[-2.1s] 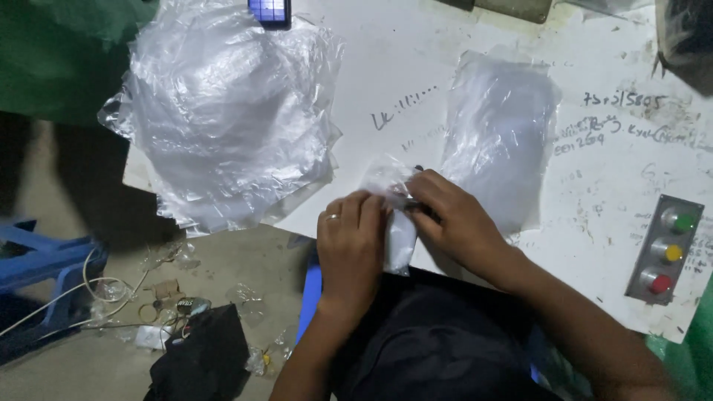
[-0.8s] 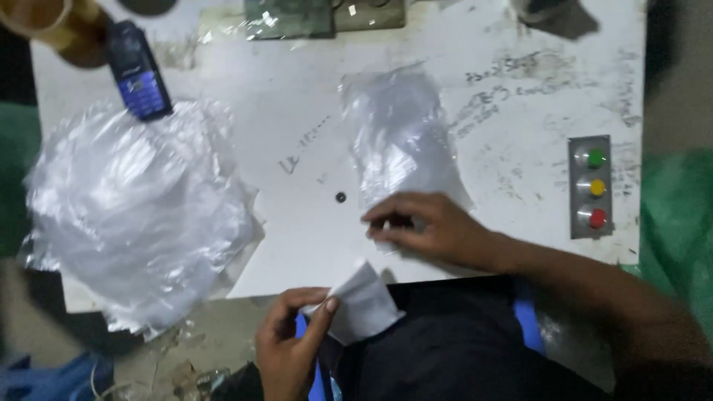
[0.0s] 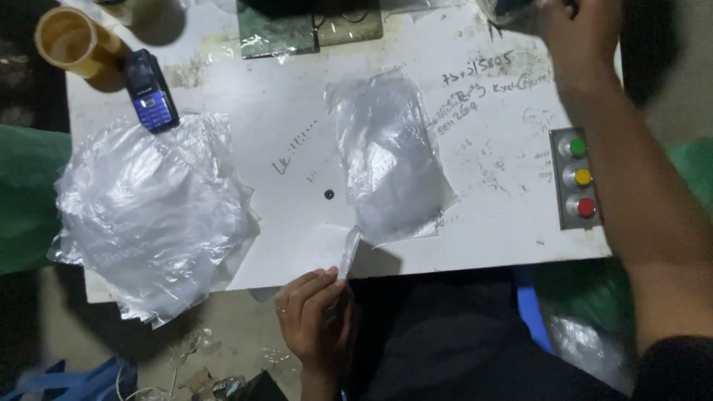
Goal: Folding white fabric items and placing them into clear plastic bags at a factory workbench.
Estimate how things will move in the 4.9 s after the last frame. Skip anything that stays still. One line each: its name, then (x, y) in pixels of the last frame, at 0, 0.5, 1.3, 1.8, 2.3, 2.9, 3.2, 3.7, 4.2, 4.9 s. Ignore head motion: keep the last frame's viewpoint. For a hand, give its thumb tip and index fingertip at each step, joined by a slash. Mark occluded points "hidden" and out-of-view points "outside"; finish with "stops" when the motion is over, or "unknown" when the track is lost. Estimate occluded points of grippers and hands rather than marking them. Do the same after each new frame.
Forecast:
small folded white packet in clear plastic: (336, 254) (353, 241) hidden hidden hidden hidden hidden hidden hidden hidden
stack of translucent white sheets: (388, 158) (388, 158) (401, 143) (388, 139) (439, 303) (421, 248) (438, 263) (468, 229) (464, 230) (426, 245)
clear plastic packing bag: hidden hidden hidden hidden hidden hidden hidden (191, 193) (188, 194) (383, 234)
left hand: (347, 279)/(341, 283) (382, 265)/(379, 261) (382, 149)/(328, 123) (391, 155)/(355, 132) (424, 330)/(420, 315) (415, 272)/(402, 252) (418, 268)/(417, 256) (216, 199)/(209, 203) (201, 205)/(194, 214) (350, 233)/(363, 245)
right hand: outside (382, 251)/(388, 267) unknown

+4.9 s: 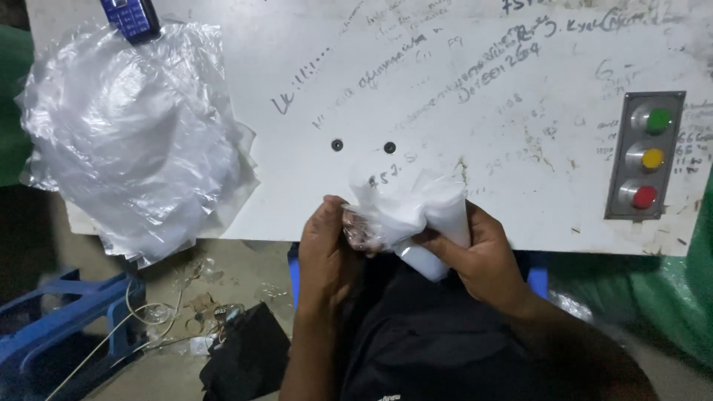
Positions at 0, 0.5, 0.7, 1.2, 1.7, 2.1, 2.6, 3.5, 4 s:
stack of translucent white sheets: (432, 223) (415, 227) (413, 228) (422, 172) (405, 193) (413, 223) (394, 227) (411, 268) (390, 217)
clear plastic packing bag: (384, 206) (375, 178) (386, 194) (416, 172) (405, 193) (413, 220) (394, 224) (411, 268) (387, 216)
left hand: (346, 202)/(359, 216) (400, 209)/(394, 214) (402, 204)/(395, 203) (427, 205)/(420, 193) (400, 182)/(396, 156) (406, 216)/(401, 208) (379, 210)/(376, 206) (382, 245)/(374, 244) (399, 256)/(396, 264)
right hand: (424, 238)/(431, 206) (406, 245)/(400, 214) (420, 228)/(424, 188) (500, 170)/(479, 156) (426, 184)/(422, 154) (416, 254)/(422, 192) (401, 273)/(393, 232) (458, 182)/(457, 158) outside

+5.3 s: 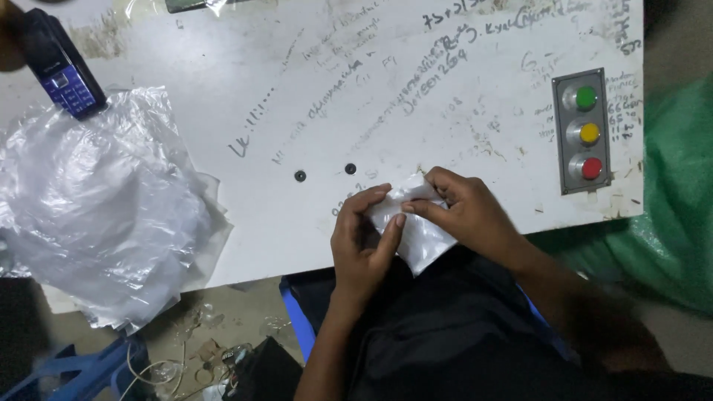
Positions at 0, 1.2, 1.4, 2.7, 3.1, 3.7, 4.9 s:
left hand: (402, 216)/(381, 197) (358, 40)/(341, 34) (344, 59)/(324, 29) (287, 51)/(312, 80) (306, 61)/(312, 107) (309, 60)/(308, 108) (260, 43)/(294, 60)
right hand: (410, 206)/(425, 200) (378, 74)/(380, 83) (367, 75)/(367, 75) (370, 81)/(367, 78) (371, 84)/(366, 78) (370, 84)/(366, 77) (377, 75)/(370, 69)

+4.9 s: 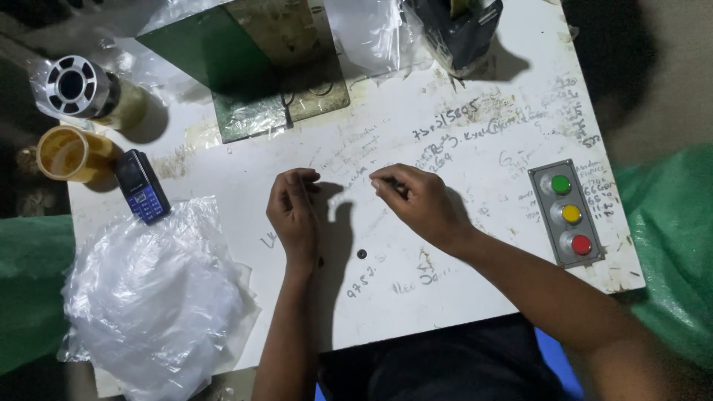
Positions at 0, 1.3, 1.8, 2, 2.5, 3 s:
long stack of translucent sheets: (167, 61) (146, 100) (345, 235) stops
bunch of translucent white sheets: (368, 33) (440, 107) (487, 220) (421, 335) (429, 372) (415, 339)
left hand: (288, 171)/(314, 177) (178, 135)/(154, 126) (335, 236)/(272, 213) (415, 359)/(375, 320) (399, 375)/(391, 391) (395, 348)/(388, 318)
right hand: (378, 184)/(372, 179) (482, 131)/(506, 118) (535, 223)/(547, 203) (519, 370)/(513, 372) outside/(430, 362) (423, 349)/(423, 303)

